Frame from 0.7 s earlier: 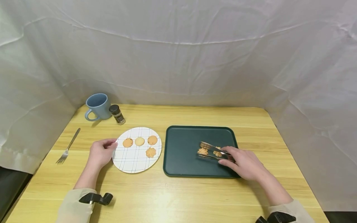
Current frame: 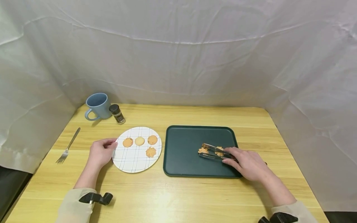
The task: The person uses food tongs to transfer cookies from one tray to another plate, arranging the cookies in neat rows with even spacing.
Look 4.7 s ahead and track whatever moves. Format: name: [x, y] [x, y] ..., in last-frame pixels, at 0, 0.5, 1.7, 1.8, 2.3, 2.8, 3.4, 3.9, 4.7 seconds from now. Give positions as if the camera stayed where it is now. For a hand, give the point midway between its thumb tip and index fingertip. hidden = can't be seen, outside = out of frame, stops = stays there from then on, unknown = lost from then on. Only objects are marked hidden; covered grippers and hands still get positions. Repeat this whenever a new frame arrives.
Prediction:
metal food tongs: [222, 155] [222, 155] [192, 146] [188, 145] [174, 148] [162, 149] [156, 152] [154, 151] [158, 151]
ridged flower-shaped cookie: [203, 151] [201, 151] [172, 144] [169, 144] [156, 148] [144, 151] [139, 153] stops
right hand: [224, 155] [223, 155] [194, 147] [191, 147] [177, 148] [165, 150] [159, 151] [157, 150] [162, 151]

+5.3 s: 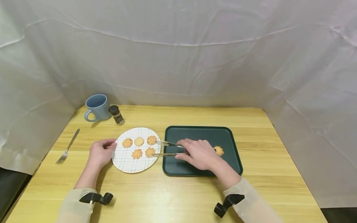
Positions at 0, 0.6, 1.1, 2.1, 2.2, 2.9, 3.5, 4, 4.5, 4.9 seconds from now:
metal food tongs: [176, 150] [195, 147] [214, 144] [236, 156] [236, 156] [237, 155] [235, 154] [233, 153] [230, 151] [220, 148]
scalloped golden cookie: [219, 151] [219, 151] [219, 151] [218, 150] [218, 150] [216, 148] [216, 148] [214, 147] [197, 141] [197, 141]
right hand: [177, 150] [196, 149] [215, 146] [238, 156] [238, 156] [239, 156] [237, 155] [235, 154] [230, 152] [221, 149]

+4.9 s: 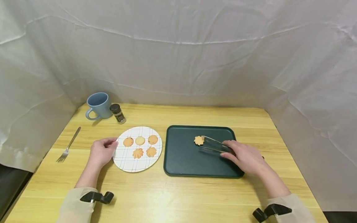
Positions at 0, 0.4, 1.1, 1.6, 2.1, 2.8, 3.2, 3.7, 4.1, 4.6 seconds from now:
metal food tongs: [221, 148] [217, 143] [218, 141] [213, 142] [199, 143] [177, 145] [164, 148] [150, 148] [143, 150] [140, 151]
scalloped golden cookie: [199, 141] [201, 139] [200, 135] [192, 135] [177, 137] [156, 144] [143, 147] [129, 149] [122, 151] [120, 152]
right hand: [223, 149] [218, 144] [221, 143] [215, 144] [201, 144] [180, 147] [166, 149] [153, 149] [146, 151] [143, 152]

